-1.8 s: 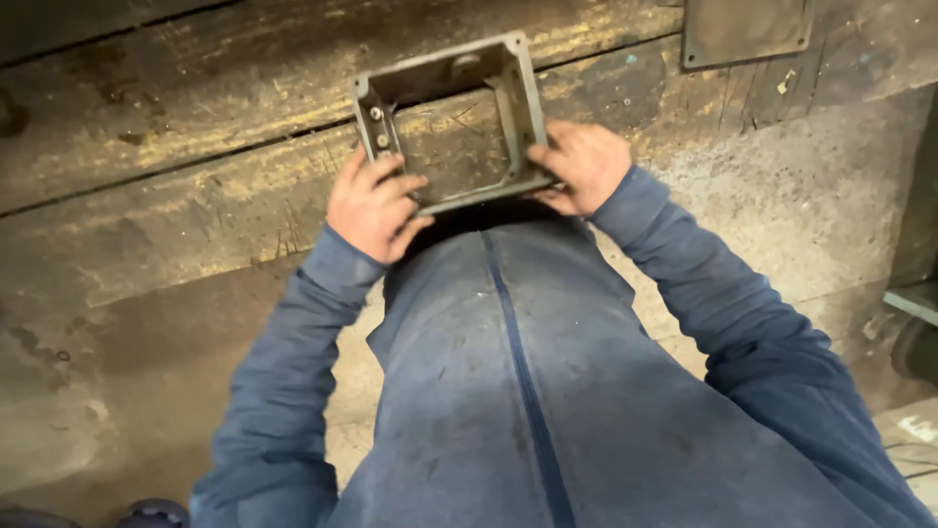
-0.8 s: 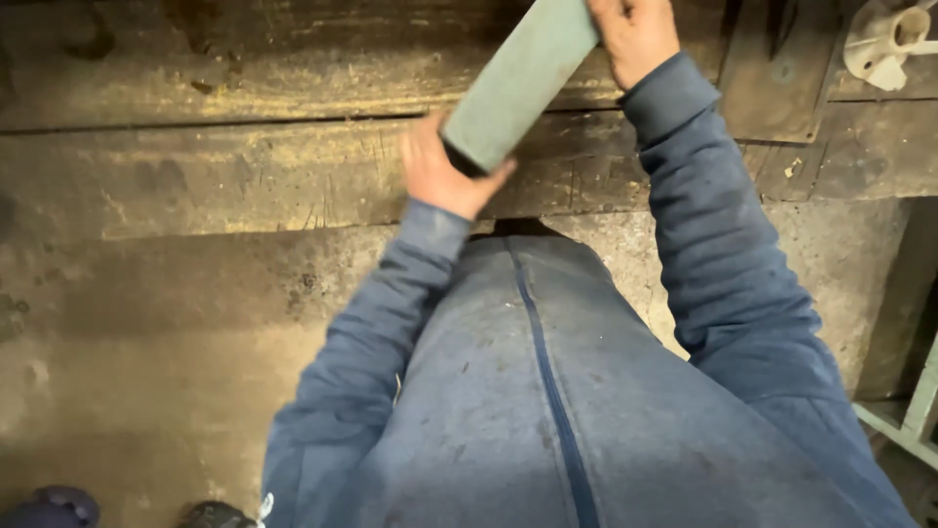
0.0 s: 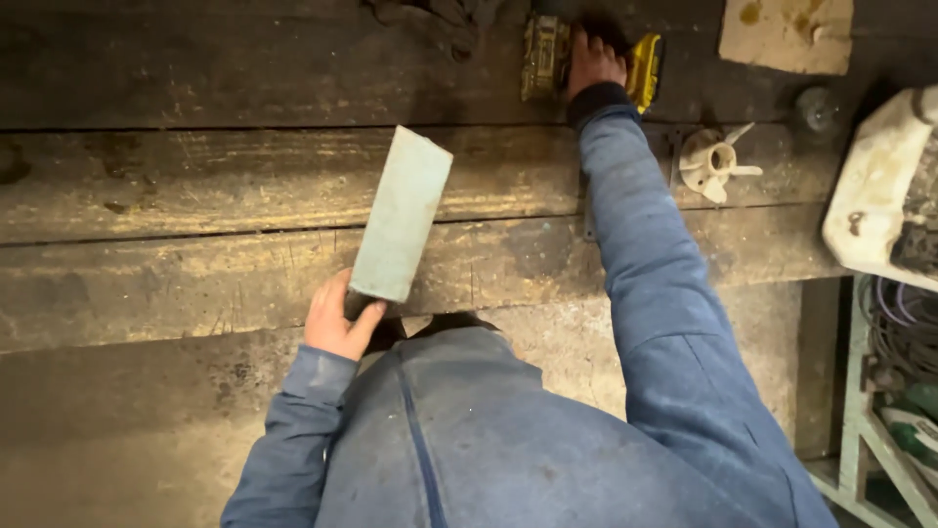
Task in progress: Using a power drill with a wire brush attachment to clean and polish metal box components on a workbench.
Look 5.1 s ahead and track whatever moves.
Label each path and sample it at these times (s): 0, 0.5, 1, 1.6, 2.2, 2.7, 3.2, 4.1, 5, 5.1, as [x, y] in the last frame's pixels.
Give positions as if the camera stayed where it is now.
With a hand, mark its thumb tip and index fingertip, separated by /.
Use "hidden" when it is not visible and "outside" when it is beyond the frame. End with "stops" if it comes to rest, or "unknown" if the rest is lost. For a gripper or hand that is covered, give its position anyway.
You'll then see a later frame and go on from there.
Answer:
yellow cordless drill: [572, 62] [640, 192] [683, 399] [817, 387] [821, 346] [868, 308] [852, 364] [840, 367] [791, 311] [768, 304]
round wire brush wheel: [815, 107] [815, 107] [815, 107] [815, 107] [815, 107] [815, 107] [829, 52] hidden [560, 248] [586, 239]
small silver socket bit: hidden [557, 81] [575, 279] [799, 262] [819, 242] [786, 223] stops
left hand: [381, 305]/[353, 271] [472, 340]/[480, 309] [647, 345]/[658, 337] [863, 318]/[850, 321] [872, 272]/[860, 277] [875, 149]/[849, 151] [920, 71]/outside unknown
right hand: [575, 67]/[581, 24] [654, 188]/[682, 157] [646, 406]/[662, 377] [780, 384]/[785, 375] [816, 339]/[803, 331] [844, 327]/[855, 311] [820, 369]/[825, 346] [811, 376]/[811, 357] [784, 342]/[779, 313] [769, 338]/[753, 308]

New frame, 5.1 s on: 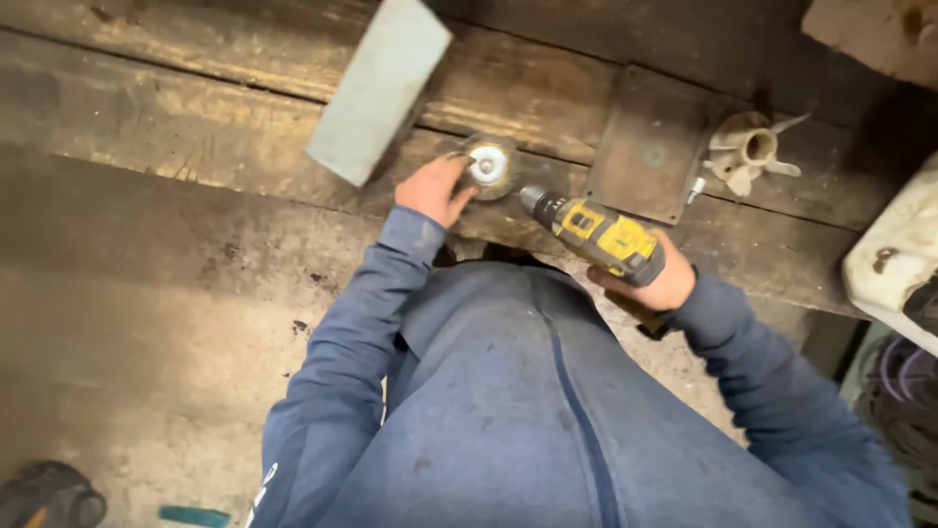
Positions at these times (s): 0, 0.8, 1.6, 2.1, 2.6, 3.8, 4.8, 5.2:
grey-green metal box housing: [381, 91] [381, 91] [381, 91] [381, 91] [381, 91] [344, 138] [366, 136] [362, 142]
yellow cordless drill: [601, 239] [492, 166] [492, 167] [489, 231] [459, 304] [417, 232] [411, 253] [400, 264]
round wire brush wheel: [487, 164] hidden hidden [461, 129] [460, 190] [407, 88] [389, 115] [366, 127]
left hand: [472, 189]/[461, 164] [459, 196]/[459, 152] [462, 190]/[451, 150] [431, 222]/[428, 196] [444, 253]/[461, 236] [376, 219]/[316, 165] stops
right hand: [591, 277]/[585, 240] [497, 214]/[488, 179] [497, 217]/[495, 183] [495, 256]/[504, 219] [480, 288]/[488, 270] [418, 239]/[422, 214] [425, 248]/[425, 225] [417, 246]/[411, 214]

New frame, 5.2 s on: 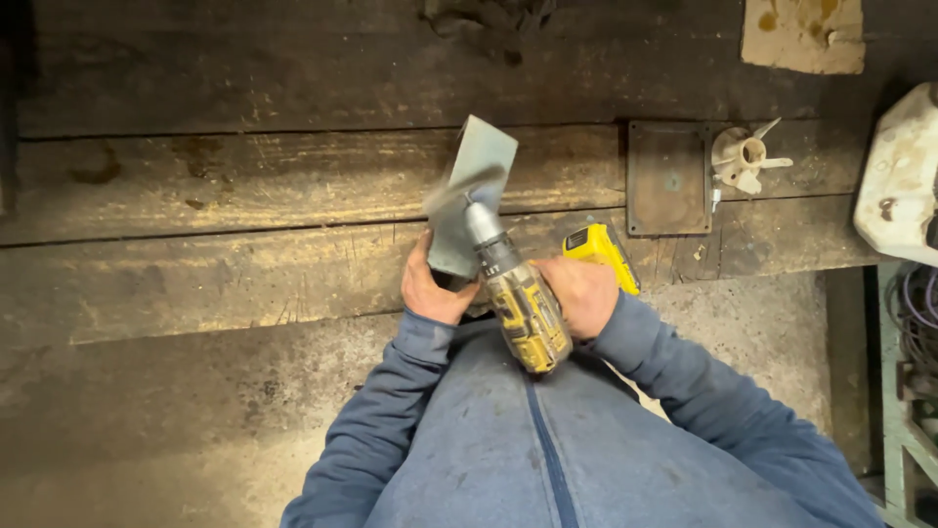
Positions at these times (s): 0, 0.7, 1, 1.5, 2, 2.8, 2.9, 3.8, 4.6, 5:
grey-green metal box housing: [471, 199] [464, 201] [462, 207] [467, 192] [469, 190] [472, 190] [471, 191] [474, 190] [495, 205] [482, 209]
yellow cordless drill: [522, 301] [518, 264] [521, 236] [520, 317] [516, 338] [525, 336] [530, 336] [537, 319] [555, 247] [619, 240]
round wire brush wheel: [465, 189] [468, 147] [477, 113] [456, 207] [445, 233] [449, 236] [457, 234] [471, 213] [508, 128] [585, 144]
left hand: [478, 272]/[424, 230] [474, 271]/[421, 231] [475, 271]/[421, 230] [472, 271]/[429, 238] [462, 272]/[431, 235] [467, 271]/[433, 237] [470, 272]/[431, 237] [473, 267]/[431, 236] [466, 283]/[444, 235] [431, 247]/[435, 238]
right hand: [533, 281]/[525, 253] [533, 255]/[526, 225] [539, 238]/[532, 213] [530, 305]/[522, 276] [530, 327]/[518, 300] [545, 323]/[528, 301] [549, 325]/[535, 301] [549, 304]/[538, 284] [581, 241]/[581, 212] [633, 250]/[637, 221]

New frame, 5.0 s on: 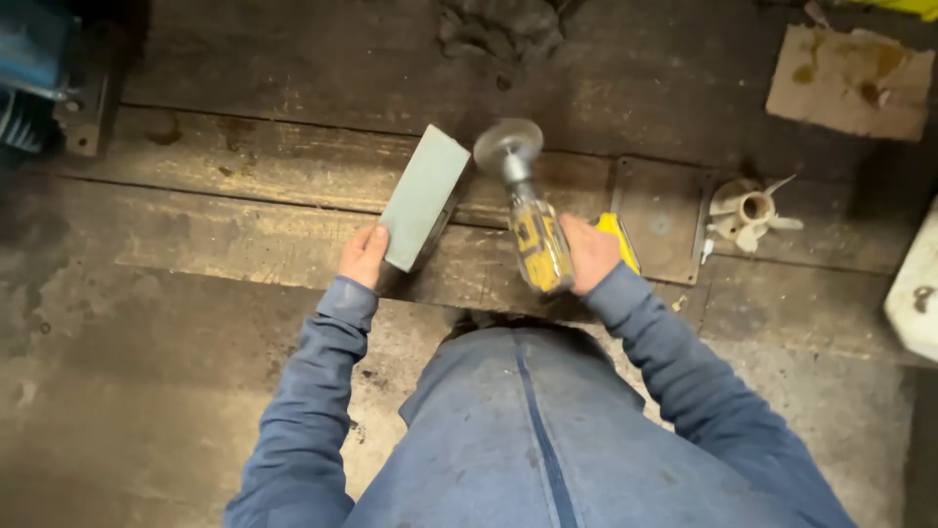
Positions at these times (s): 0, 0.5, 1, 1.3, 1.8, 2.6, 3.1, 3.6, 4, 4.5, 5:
grey-green metal box housing: [425, 198] [428, 204] [425, 199] [439, 196] [431, 230] [436, 211] [437, 206] [437, 204] [436, 207] [431, 210] [434, 216]
yellow cordless drill: [536, 238] [527, 241] [538, 240] [584, 261] [559, 305] [496, 316] [516, 343] [481, 311] [492, 294] [501, 250] [475, 255]
round wire brush wheel: [509, 145] [498, 136] [502, 134] [548, 160] [497, 191] [432, 216] [448, 253] [416, 214] [441, 188] [462, 146] [423, 148]
left hand: [383, 231]/[393, 228] [388, 235]/[397, 232] [424, 179]/[416, 167] [452, 148]/[439, 153] [423, 285]/[419, 277] [435, 280]/[431, 271] [433, 273]/[428, 265] [438, 273]/[434, 265] [435, 271]/[432, 260] [437, 274]/[436, 263] [447, 280]/[443, 269]
right hand: [550, 250]/[553, 222] [544, 247]/[547, 220] [544, 248]/[547, 214] [569, 278]/[578, 246] [554, 296]/[553, 273] [502, 309]/[493, 283] [521, 326]/[509, 305] [489, 302]/[479, 276] [493, 299]/[487, 268] [500, 266]/[503, 241] [480, 259]/[474, 222]

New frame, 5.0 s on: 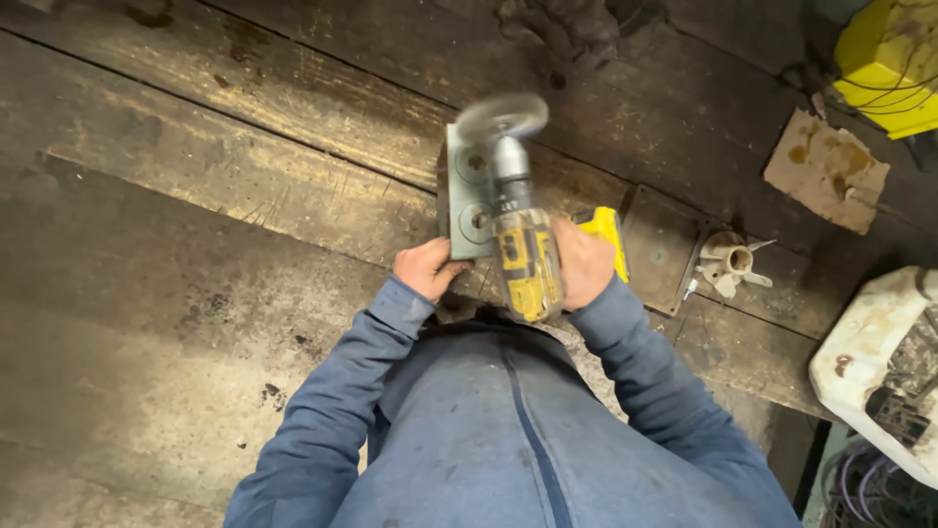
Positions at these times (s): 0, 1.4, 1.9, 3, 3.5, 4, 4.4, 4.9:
grey-green metal box housing: [469, 191] [466, 186] [473, 219] [453, 125] [455, 128] [446, 134] [445, 138] [454, 138]
yellow cordless drill: [525, 252] [606, 276] [603, 306] [480, 297] [477, 298] [479, 201] [482, 173] [494, 142]
round wire brush wheel: [501, 119] [577, 176] [558, 184] [465, 177] [461, 180] [467, 82] [464, 59] [480, 29]
left hand: [467, 264]/[464, 250] [466, 138]/[458, 149] [474, 293]/[466, 279] [438, 211]/[445, 192] [438, 212]/[445, 199] [442, 214]/[442, 203] stops
right hand: [528, 257]/[535, 217] [577, 292]/[583, 279] [577, 298]/[580, 280] [480, 295]/[484, 275] [477, 294]/[481, 274] [491, 206]/[500, 195] [500, 180]/[505, 173] [502, 157]/[513, 142]

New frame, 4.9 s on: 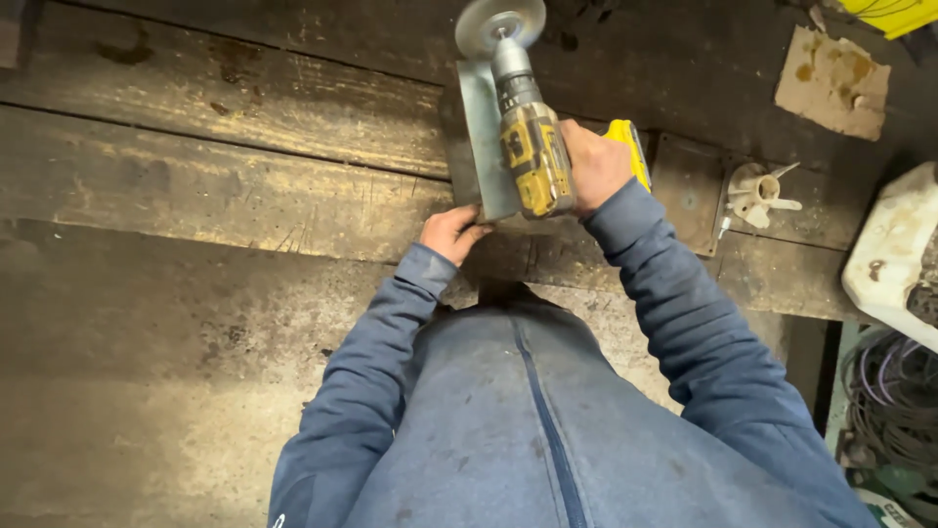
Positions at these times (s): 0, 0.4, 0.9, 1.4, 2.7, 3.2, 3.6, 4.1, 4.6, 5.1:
grey-green metal box housing: [481, 141] [482, 144] [459, 145] [447, 143] [458, 124] [460, 123] [468, 125] [473, 120] [465, 116] [458, 125]
yellow cordless drill: [533, 147] [548, 189] [511, 154] [569, 274] [532, 233] [546, 282] [544, 207] [574, 293] [551, 261] [529, 215]
round wire brush wheel: [500, 25] [516, 59] [482, 24] [543, 171] [491, 98] [514, 151] [525, 70] [548, 161] [508, 127] [494, 75]
left hand: [486, 228]/[478, 216] [483, 234]/[476, 218] [473, 234]/[462, 219] [441, 86]/[448, 89] [468, 202]/[465, 188] stops
right hand: [545, 161]/[555, 142] [562, 186]/[565, 164] [535, 169]/[539, 148] [558, 286]/[568, 261] [535, 235]/[534, 213] [547, 278]/[541, 261] [556, 210]/[542, 192] [576, 282]/[562, 267] [563, 252]/[554, 230] [545, 213]/[548, 191]

